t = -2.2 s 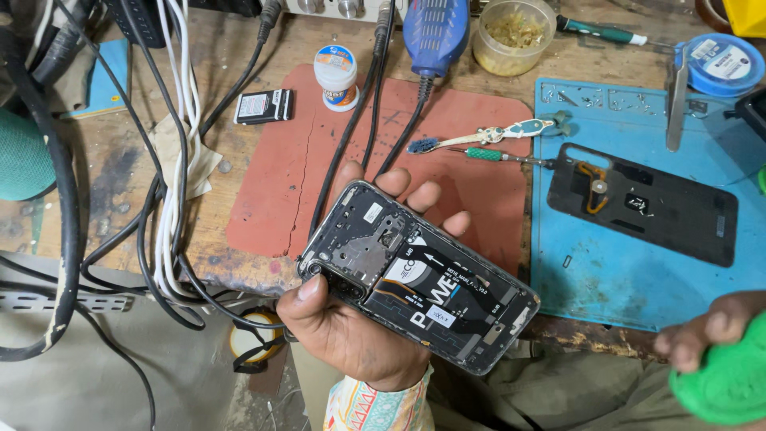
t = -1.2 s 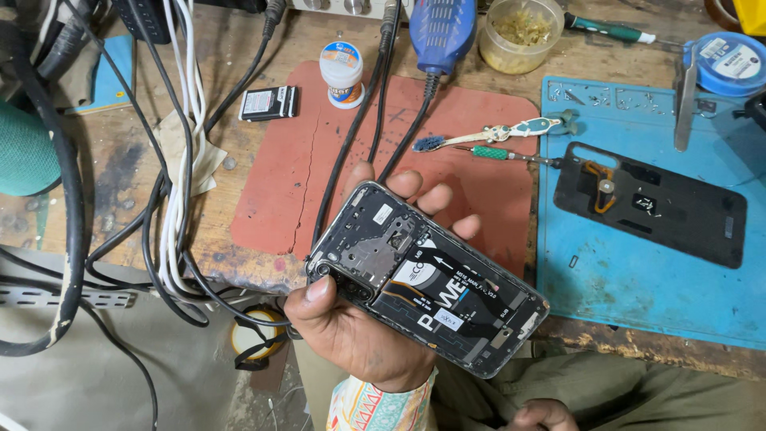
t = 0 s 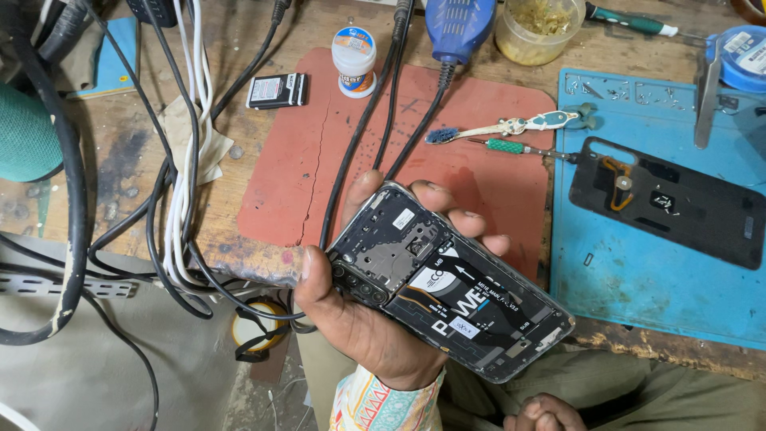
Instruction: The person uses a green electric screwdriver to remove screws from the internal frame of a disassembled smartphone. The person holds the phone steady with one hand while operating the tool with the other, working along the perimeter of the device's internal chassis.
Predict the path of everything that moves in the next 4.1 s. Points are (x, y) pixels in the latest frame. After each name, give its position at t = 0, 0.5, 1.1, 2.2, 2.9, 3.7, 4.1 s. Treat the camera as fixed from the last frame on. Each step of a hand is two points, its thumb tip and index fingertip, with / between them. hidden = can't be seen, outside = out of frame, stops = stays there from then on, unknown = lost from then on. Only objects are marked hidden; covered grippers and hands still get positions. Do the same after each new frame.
left hand: (303, 250)/(382, 174) (300, 250)/(378, 180) (301, 247)/(380, 178) (301, 245)/(380, 181) (304, 244)/(382, 178) (304, 241)/(381, 167) (285, 250)/(383, 172)
right hand: (547, 410)/(532, 397) (543, 398)/(517, 374) (511, 390)/(488, 362) (506, 392)/(496, 367) (515, 386)/(496, 361) (529, 382)/(502, 352) (542, 373)/(531, 391)

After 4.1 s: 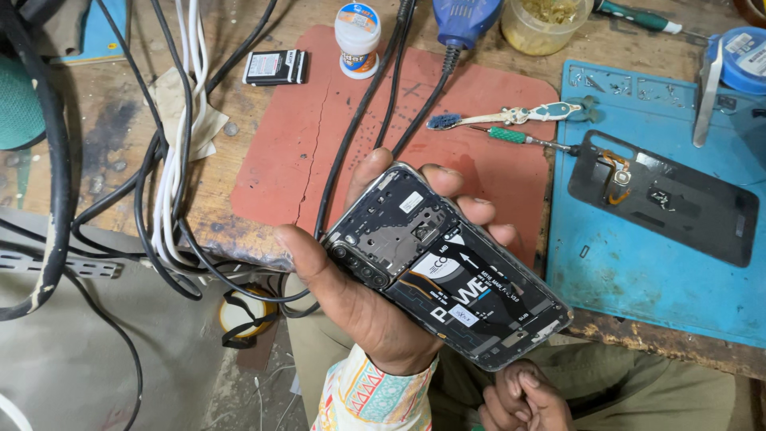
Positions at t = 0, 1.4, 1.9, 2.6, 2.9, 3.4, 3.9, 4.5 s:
smartphone with back cover removed: (445, 266) (452, 275) (458, 273) (462, 273) (463, 272) (467, 271) stops
green electric screwdriver: (478, 427) (613, 379) (627, 340) (615, 336) stops
left hand: (281, 236)/(389, 159) (312, 222)/(427, 157) (323, 212)/(458, 168) (329, 215)/(455, 172) (330, 219)/(455, 172) (339, 227)/(459, 165) (340, 227)/(461, 177) (345, 227)/(468, 173)
right hand: (529, 369)/(517, 387) (596, 396)/(612, 326) (610, 351)/(630, 283) (596, 360)/(609, 283) stops

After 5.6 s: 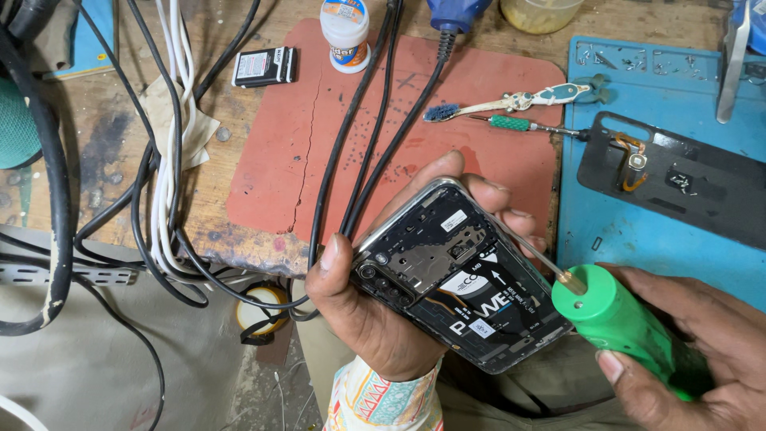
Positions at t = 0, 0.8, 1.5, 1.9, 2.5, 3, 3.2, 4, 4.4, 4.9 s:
smartphone with back cover removed: (463, 275) (457, 271) (452, 270) (446, 271) (447, 270) (448, 268) (447, 267) (447, 270) stops
green electric screwdriver: (626, 328) (625, 329) (622, 331) (618, 343) (619, 336) (617, 330) (618, 333) (618, 332) (621, 332) (632, 342)
left hand: (322, 238)/(449, 170) (312, 245)/(438, 173) (306, 251)/(429, 172) (300, 254)/(422, 172) (302, 252)/(425, 175) (305, 252)/(430, 174) (302, 251)/(427, 172) (303, 252)/(431, 178) (303, 250)/(429, 173) (300, 251)/(426, 172)
right hand: (611, 356)/(619, 278) (608, 356)/(620, 281) (604, 357)/(613, 282) (600, 363)/(611, 290) (604, 357)/(608, 284) (607, 356)/(613, 278) (605, 353)/(613, 278) (605, 356)/(610, 277) (609, 356)/(620, 280) (623, 369)/(621, 294)

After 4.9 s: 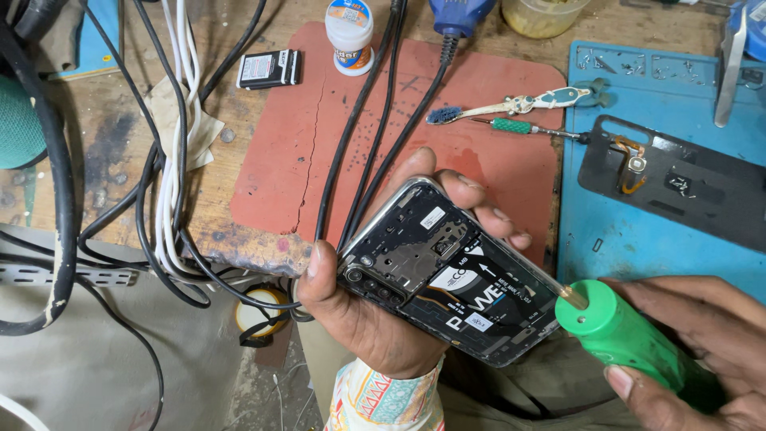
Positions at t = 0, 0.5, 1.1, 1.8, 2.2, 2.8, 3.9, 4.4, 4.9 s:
green electric screwdriver: (632, 341) (634, 339) (640, 329) (644, 331) (644, 332) (655, 325) (654, 325) (648, 322) (657, 329)
right hand: (623, 367)/(622, 293) (620, 363)/(626, 287) (619, 362)/(632, 279) (621, 363)/(632, 281) (623, 359)/(639, 280) (630, 343)/(659, 283) (632, 342)/(660, 281) (630, 343)/(659, 276) (642, 347)/(658, 277)

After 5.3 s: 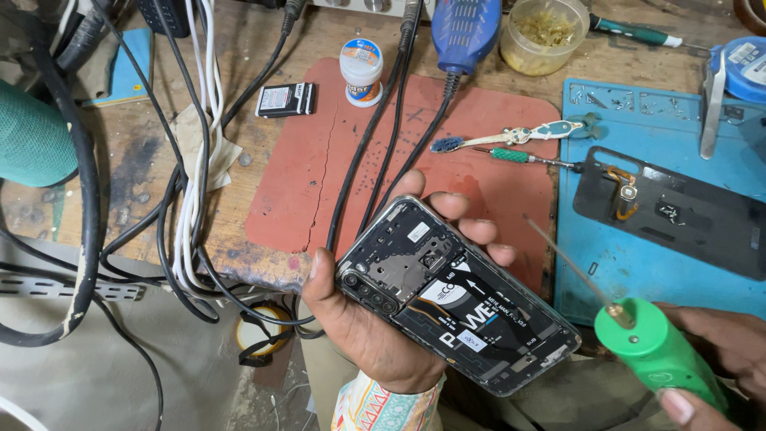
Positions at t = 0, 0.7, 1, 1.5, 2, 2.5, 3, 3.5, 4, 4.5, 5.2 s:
green electric screwdriver: (661, 359) (660, 352) (661, 354) (653, 346) (657, 357) (620, 362) (637, 360) (655, 354) (652, 353) (653, 356) (648, 353)
left hand: (312, 249)/(417, 175) (315, 255)/(440, 188) (317, 256)/(439, 185) (320, 255)/(441, 186) (313, 263)/(435, 189) (304, 275)/(423, 196) (310, 265)/(426, 192) (324, 250)/(449, 187) (325, 256)/(449, 189) (312, 259)/(436, 189) (317, 263)/(440, 192)
right hand: (638, 376)/(643, 316) (638, 362)/(654, 311) (637, 366)/(655, 310) (635, 360)/(656, 306) (636, 373)/(644, 312) (624, 378)/(628, 321) (640, 378)/(644, 322) (644, 372)/(648, 311) (643, 373)/(650, 313) (638, 375)/(646, 315) (636, 367)/(642, 312)

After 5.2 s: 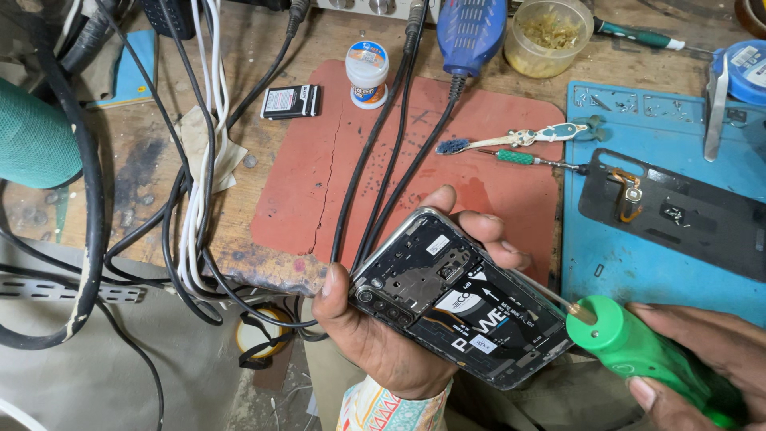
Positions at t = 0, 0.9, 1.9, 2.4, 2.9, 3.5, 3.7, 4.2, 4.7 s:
smartphone with back cover removed: (463, 298) (463, 296) (431, 298) (431, 267) (413, 248) stops
green electric screwdriver: (649, 357) (654, 361) (557, 343) (606, 359) (681, 394) (698, 397) (696, 397) (698, 394) (692, 390)
left hand: (323, 266)/(447, 196) (320, 263)/(431, 196) (305, 283)/(460, 236) (306, 271)/(440, 184) (311, 258)/(427, 167) (312, 259)/(431, 170) (312, 261)/(432, 168) (312, 264)/(427, 168) (311, 267)/(427, 168)
right hand: (637, 370)/(643, 316) (646, 371)/(651, 317) (603, 357)/(551, 287) (672, 390)/(590, 302) (670, 401)/(688, 330) (669, 408)/(697, 352) (663, 406)/(690, 349) (665, 403)/(691, 347) (655, 399)/(679, 345)

